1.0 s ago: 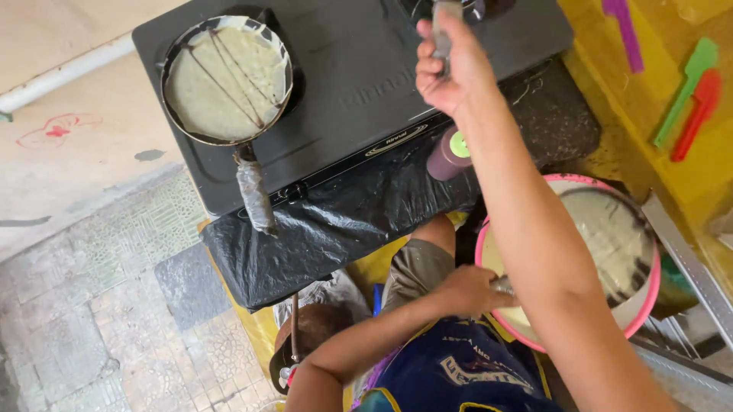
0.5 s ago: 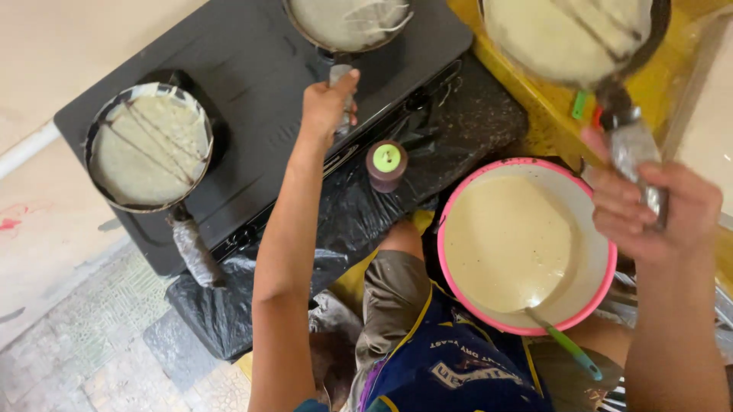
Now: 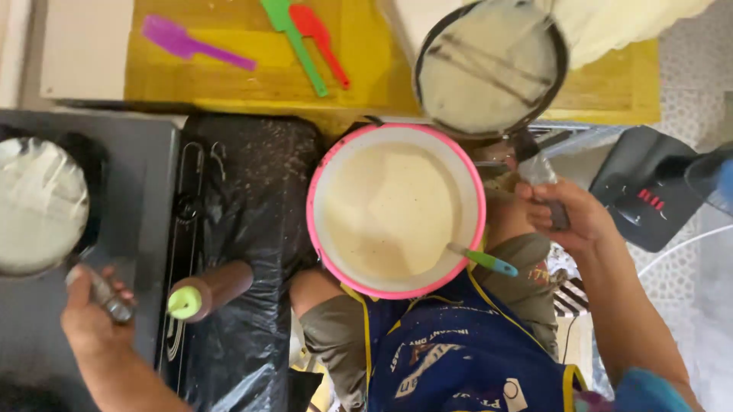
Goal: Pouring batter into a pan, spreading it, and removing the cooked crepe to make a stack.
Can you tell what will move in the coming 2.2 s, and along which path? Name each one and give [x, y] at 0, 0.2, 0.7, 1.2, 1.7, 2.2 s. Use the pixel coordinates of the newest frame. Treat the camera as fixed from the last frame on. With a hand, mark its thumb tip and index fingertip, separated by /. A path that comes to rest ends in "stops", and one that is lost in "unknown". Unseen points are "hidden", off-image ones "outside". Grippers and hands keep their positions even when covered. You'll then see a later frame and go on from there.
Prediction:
black frying pan with wrapped handle: [490, 69] [615, 31] [570, 25] [595, 31] [144, 284] [174, 371]
frying pan with wrapped handle and batter coating: [32, 206] [48, 212] [40, 221] stops
chocolate squeeze bottle with green cap: [212, 291] [212, 291] [212, 291] [212, 291] [220, 273] [228, 254]
left hand: [80, 273]/[98, 269] [74, 274]/[89, 269] [21, 323]/[38, 332] unknown
right hand: [535, 191]/[514, 179] [573, 129]/[601, 99] [586, 115]/[614, 71] [581, 68]/[597, 24] [333, 286]/[323, 290] [219, 283]/[219, 236]

